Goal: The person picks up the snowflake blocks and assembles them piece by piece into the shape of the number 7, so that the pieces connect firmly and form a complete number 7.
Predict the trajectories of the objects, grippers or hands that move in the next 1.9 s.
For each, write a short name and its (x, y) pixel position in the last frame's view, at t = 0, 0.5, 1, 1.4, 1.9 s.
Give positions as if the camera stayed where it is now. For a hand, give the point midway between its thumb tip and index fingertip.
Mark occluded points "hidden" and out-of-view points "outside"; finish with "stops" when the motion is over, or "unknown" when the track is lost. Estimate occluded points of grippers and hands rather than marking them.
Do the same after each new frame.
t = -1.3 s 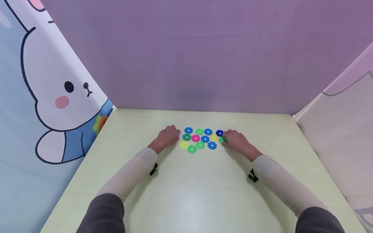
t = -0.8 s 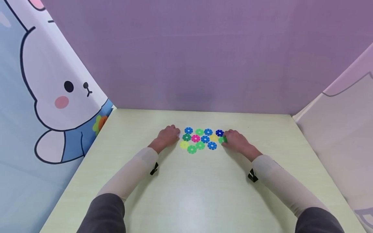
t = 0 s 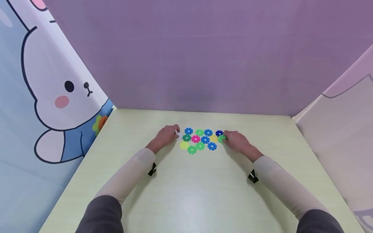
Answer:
white snowflake block: (180, 136) (182, 137) (190, 138) (194, 140) (196, 141)
light green snowflake block: (221, 138) (221, 137) (217, 137) (212, 138) (207, 140)
left hand: (178, 135) (181, 136) (188, 137) (193, 139) (194, 140)
right hand: (223, 140) (222, 140) (218, 139) (212, 140) (207, 141)

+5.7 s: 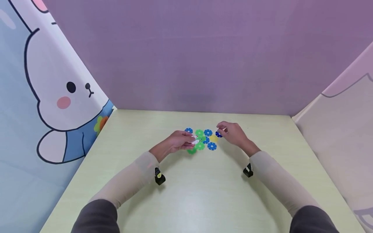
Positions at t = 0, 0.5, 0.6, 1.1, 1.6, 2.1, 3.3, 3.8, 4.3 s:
dark blue snowflake block: (219, 134) (219, 134) (219, 134) (220, 134) (221, 131) (221, 132) (213, 139) (210, 140) (208, 140)
right hand: (217, 129) (220, 131) (219, 132) (219, 134) (221, 131) (221, 131) (213, 138) (211, 140) (209, 140)

